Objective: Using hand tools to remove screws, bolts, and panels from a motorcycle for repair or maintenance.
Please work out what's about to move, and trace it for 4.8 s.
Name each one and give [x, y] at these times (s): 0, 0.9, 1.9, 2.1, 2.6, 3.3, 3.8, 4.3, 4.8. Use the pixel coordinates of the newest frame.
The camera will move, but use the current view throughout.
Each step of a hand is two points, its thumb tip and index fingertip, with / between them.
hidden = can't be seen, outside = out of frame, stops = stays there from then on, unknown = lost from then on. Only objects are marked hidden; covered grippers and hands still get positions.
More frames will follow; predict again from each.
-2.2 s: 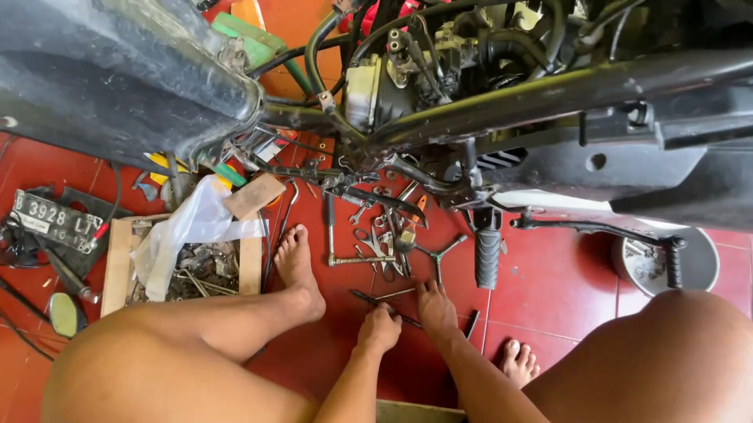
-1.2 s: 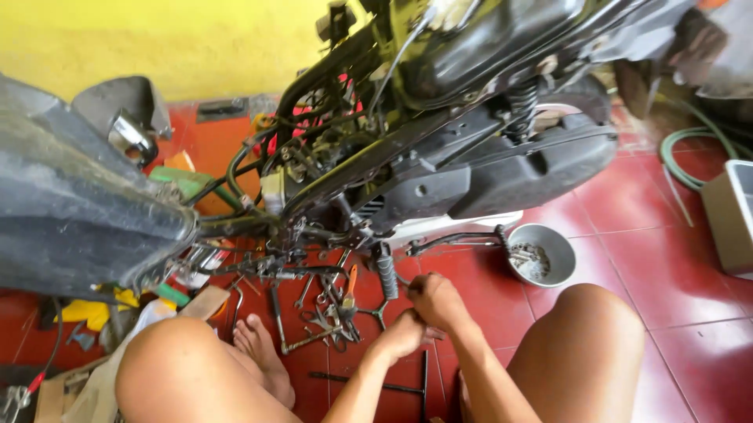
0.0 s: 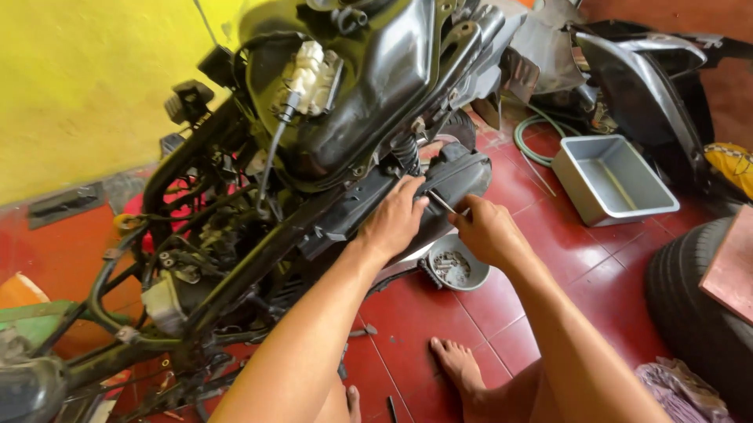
right hand: [453, 217]/[459, 216] [460, 222]/[460, 216] [455, 222]/[454, 225] [452, 220]/[446, 230] [448, 213]/[439, 221] [446, 211]/[442, 230] [446, 216]/[453, 220] [445, 213]/[455, 213] [442, 214]/[455, 214]

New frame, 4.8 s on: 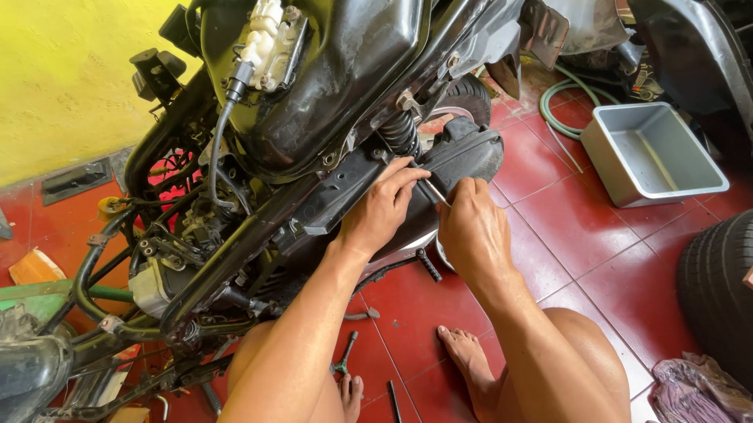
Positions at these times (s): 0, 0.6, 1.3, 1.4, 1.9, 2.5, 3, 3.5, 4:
slim silver screwdriver: [437, 193] [436, 193] [434, 193] [434, 195] [435, 194] [435, 195] [435, 196] [459, 190] [516, 153]
right hand: [441, 205]/[456, 205] [438, 203]/[454, 206] [444, 199]/[452, 206] [443, 203]/[453, 206] [442, 204]/[452, 206] [440, 206]/[451, 207] [439, 206]/[451, 206] [461, 202]/[469, 201] [522, 165]/[522, 168]

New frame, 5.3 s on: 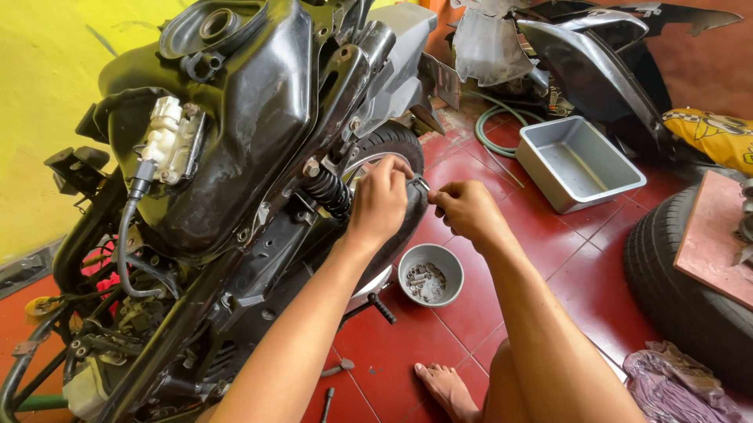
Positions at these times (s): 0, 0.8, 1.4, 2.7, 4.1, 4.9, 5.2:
left hand: [396, 173]/[408, 180] [416, 176]/[410, 164] [416, 177]/[409, 167] [407, 172]/[406, 167] [409, 187]/[424, 179] stops

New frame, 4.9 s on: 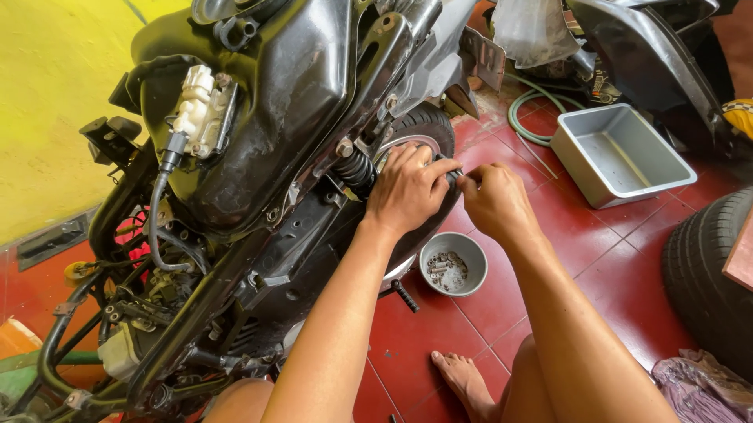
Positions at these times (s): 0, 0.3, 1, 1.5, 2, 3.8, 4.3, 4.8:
slim silver screwdriver: [458, 175] [459, 176] [475, 175] [477, 223] hidden [405, 376] stops
left hand: [444, 173]/[458, 166] [444, 172]/[455, 165] [444, 173]/[458, 152] [443, 173]/[448, 156] [442, 171]/[448, 158] outside [356, 422]/[360, 409] [372, 389]/[378, 394]
right hand: [462, 181]/[467, 187] [461, 183]/[471, 180] [457, 170]/[461, 172] [459, 171]/[460, 175] [448, 167]/[457, 182] [391, 406]/[393, 414] outside [371, 391]/[364, 395]

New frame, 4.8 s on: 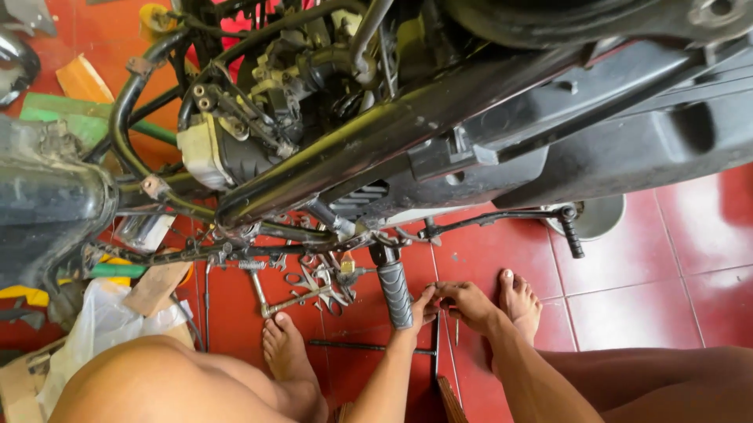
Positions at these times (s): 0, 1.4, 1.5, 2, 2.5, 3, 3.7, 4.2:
black T-handle socket wrench: [372, 347] [359, 352] [358, 356] [353, 380] outside [321, 408] [332, 357] [314, 353]
black motorcycle side stand: [290, 255] [290, 255] [290, 255] [290, 255] [290, 255] [290, 255] [290, 255] [253, 281]
left hand: [433, 288]/[433, 293] [328, 329]/[304, 328] [320, 324]/[308, 327] [351, 277]/[359, 258] [343, 244]/[347, 238] [349, 251]/[350, 238] [319, 276]/[319, 262] [314, 288]/[299, 289]
right hand: [438, 294]/[429, 293] [386, 351]/[381, 336] [381, 354]/[379, 333] [388, 354]/[386, 353] [377, 366]/[377, 360] [362, 341]/[356, 334] [359, 310]/[352, 297] [350, 307]/[343, 295]

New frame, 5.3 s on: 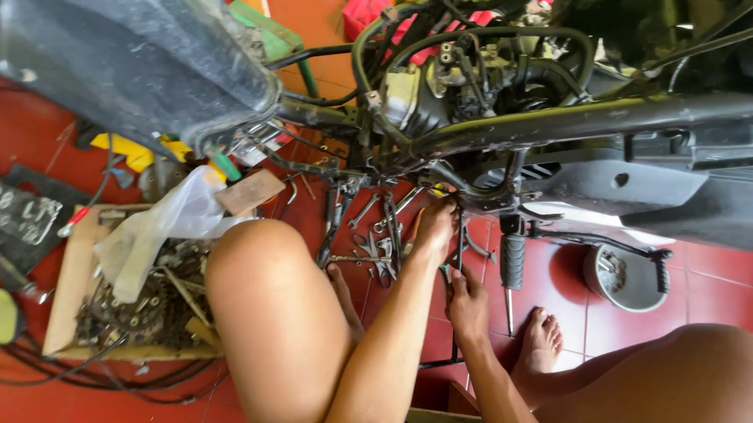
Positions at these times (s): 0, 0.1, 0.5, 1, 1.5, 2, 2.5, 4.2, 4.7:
left hand: [453, 204]/[457, 199] [455, 205]/[458, 202] [453, 191]/[458, 186] [457, 198]/[460, 193] [455, 200]/[457, 191] [456, 200]/[457, 192] [456, 199]/[456, 191] [462, 346]/[446, 334] unknown
right hand: [457, 272]/[448, 265] [459, 274]/[451, 265] [459, 272]/[453, 265] [452, 272]/[451, 264] [451, 268]/[448, 281] [451, 268]/[449, 278] [447, 267]/[436, 271] [461, 260]/[447, 263] [463, 251]/[451, 261]

